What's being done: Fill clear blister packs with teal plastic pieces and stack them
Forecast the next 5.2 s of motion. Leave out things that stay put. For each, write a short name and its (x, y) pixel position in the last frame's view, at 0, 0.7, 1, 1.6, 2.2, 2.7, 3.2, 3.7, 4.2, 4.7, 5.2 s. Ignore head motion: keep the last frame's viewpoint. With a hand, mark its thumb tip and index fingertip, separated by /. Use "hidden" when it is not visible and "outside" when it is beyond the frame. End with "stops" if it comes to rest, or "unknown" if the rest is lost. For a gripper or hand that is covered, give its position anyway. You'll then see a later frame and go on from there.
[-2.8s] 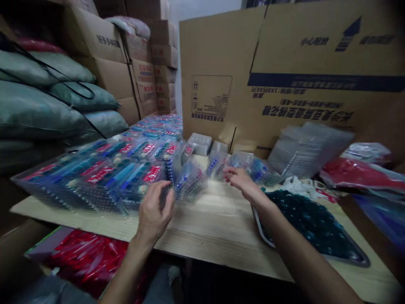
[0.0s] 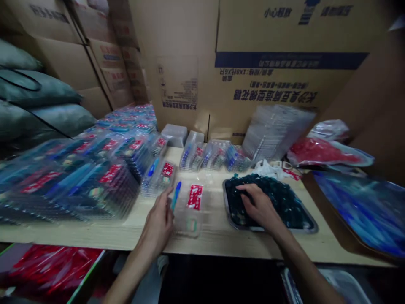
blister pack with blue pen and red card: (188, 207) (173, 218) stops
clear blister tray: hidden (207, 188) (207, 196) (216, 214) (219, 226) stops
teal plastic piece: hidden hidden hidden (260, 201) (220, 202) (222, 213) (221, 210) (216, 200) (218, 202) (215, 193) (216, 197)
left hand: (169, 206)/(173, 188) (209, 205)/(216, 196) (211, 204)/(215, 202) (203, 240)/(222, 224) (223, 206)/(221, 199) (224, 217)/(219, 215) (223, 209)/(218, 205) (214, 200)/(219, 197) (215, 201)/(221, 201) (216, 194)/(217, 193) (215, 195)/(215, 194)
right hand: (244, 196)/(237, 190) (256, 200)/(253, 198) (263, 198)/(258, 194) (260, 204)/(256, 200) (221, 206)/(221, 205) (221, 213)/(222, 216) (223, 210)/(223, 214) (247, 189)/(244, 184) (247, 189)/(243, 186) (229, 212)/(217, 195) (234, 214)/(223, 205)

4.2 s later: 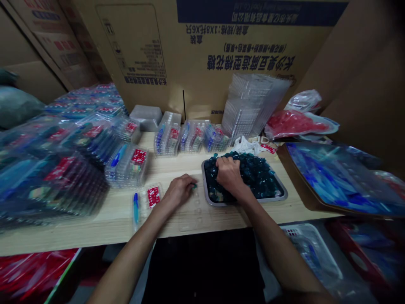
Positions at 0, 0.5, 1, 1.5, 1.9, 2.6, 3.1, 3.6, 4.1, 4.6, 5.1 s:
clear blister tray: (189, 209) (189, 209) (189, 209) (181, 203) (181, 202) (182, 202) (180, 200) (180, 199) (182, 198) (190, 186) (190, 186)
teal plastic piece: (194, 185) (189, 176) (190, 180) (180, 175) (184, 184) (195, 187) (181, 183) (187, 182) (190, 182) (193, 173) (193, 173)
left hand: (190, 184)/(197, 184) (190, 178)/(191, 177) (189, 179)/(189, 178) (182, 176)/(186, 176) (184, 185)/(187, 187) (194, 185)/(196, 183) (179, 183)/(181, 182) (183, 183)/(184, 183) (184, 187)/(187, 191) (212, 169)/(215, 170) (209, 169)/(212, 168)
right hand: (223, 168)/(218, 166) (204, 194)/(191, 179) (207, 195)/(197, 187) (198, 211)/(188, 198) (201, 212)/(188, 198) (198, 190)/(195, 179) (196, 210)/(186, 202) (194, 214)/(186, 210) (192, 214)/(185, 209) (223, 180)/(222, 174) (225, 176)/(224, 171)

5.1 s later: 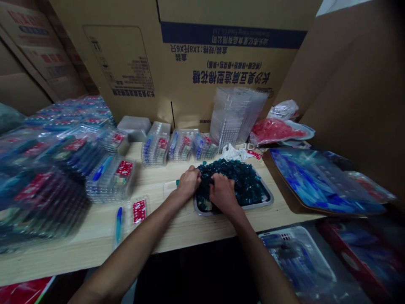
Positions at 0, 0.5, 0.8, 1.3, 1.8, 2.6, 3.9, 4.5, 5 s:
clear blister tray: (175, 195) (175, 195) (175, 195) (175, 195) (175, 201) (181, 197) (166, 201) stops
teal plastic piece: hidden (197, 175) (182, 186) (178, 190) (176, 191) (168, 192) stops
teal plastic piece: hidden hidden hidden hidden hidden hidden (188, 195) (182, 200) (172, 199)
left hand: (198, 177)/(201, 177) (200, 175)/(203, 171) (189, 180)/(187, 176) (178, 192)/(181, 191) (177, 190)/(176, 188) (181, 192)/(189, 191) (188, 197)/(188, 190) (182, 203)/(181, 195) (173, 200)/(172, 195)
right hand: (213, 184)/(212, 180) (222, 184)/(220, 177) (221, 187)/(216, 182) (212, 196)/(206, 190) (183, 209)/(176, 190) (208, 201)/(203, 195) (193, 197)/(191, 195) (186, 198)/(186, 200) (182, 214)/(171, 200)

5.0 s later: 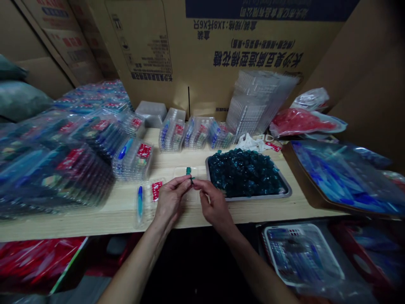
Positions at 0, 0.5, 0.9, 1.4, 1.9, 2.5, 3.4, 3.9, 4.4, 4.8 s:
teal plastic piece: hidden hidden hidden (219, 170) (228, 166) (222, 167) (208, 188) (198, 207) (193, 186) (195, 182)
left hand: (193, 181)/(190, 177) (183, 184)/(185, 184) (187, 188)/(194, 189) (218, 172)/(219, 167) (227, 170)/(227, 164) (222, 170)/(220, 167) (205, 193)/(209, 186) (197, 205)/(195, 204) (191, 188)/(197, 189) (202, 162)/(204, 157)
right hand: (200, 195)/(190, 181) (219, 192)/(212, 186) (220, 192)/(213, 187) (220, 174)/(220, 168) (228, 172)/(228, 165) (223, 173)/(222, 171) (211, 193)/(205, 185) (204, 205)/(195, 195) (199, 209)/(192, 205) (218, 180)/(210, 172)

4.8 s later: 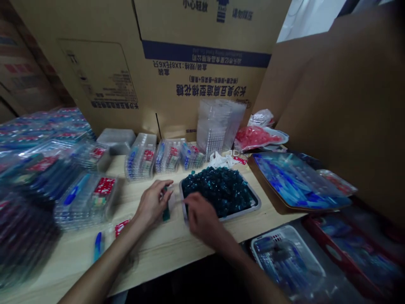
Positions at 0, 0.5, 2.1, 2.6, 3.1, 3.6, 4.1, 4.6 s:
crumpled white cloth: (221, 160) (221, 160) (225, 161) (225, 155) (229, 155) (225, 155) (235, 148) (234, 154)
left hand: (173, 191)/(176, 184) (201, 176)/(201, 170) (208, 171)/(205, 170) (213, 169)/(212, 168) (214, 170)/(217, 164) (217, 184)/(223, 184) (221, 164)/(225, 164) unknown
right hand: (191, 209)/(183, 201) (203, 173)/(204, 170) (229, 166)/(228, 164) (226, 158)/(228, 157) (210, 161)/(210, 162) (232, 164)/(223, 165) (245, 145)/(239, 135) (247, 154)/(241, 148)

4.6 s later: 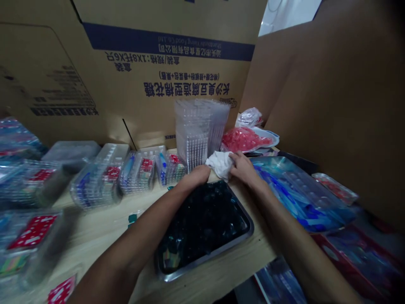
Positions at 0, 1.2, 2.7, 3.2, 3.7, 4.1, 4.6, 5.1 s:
blister pack with blue pen and red card: (54, 298) (54, 298) (54, 298) (54, 298) (54, 298) (54, 298) (54, 298) outside
clear blister tray: (128, 230) (128, 230) (128, 230) (128, 230) (128, 230) (128, 230) (128, 230) (135, 242)
tray of teal plastic pieces: (202, 228) (199, 228) hidden (186, 253) (186, 275) (193, 239) (177, 251) (177, 251)
right hand: (234, 165)/(228, 157) (179, 188)/(183, 187) unknown

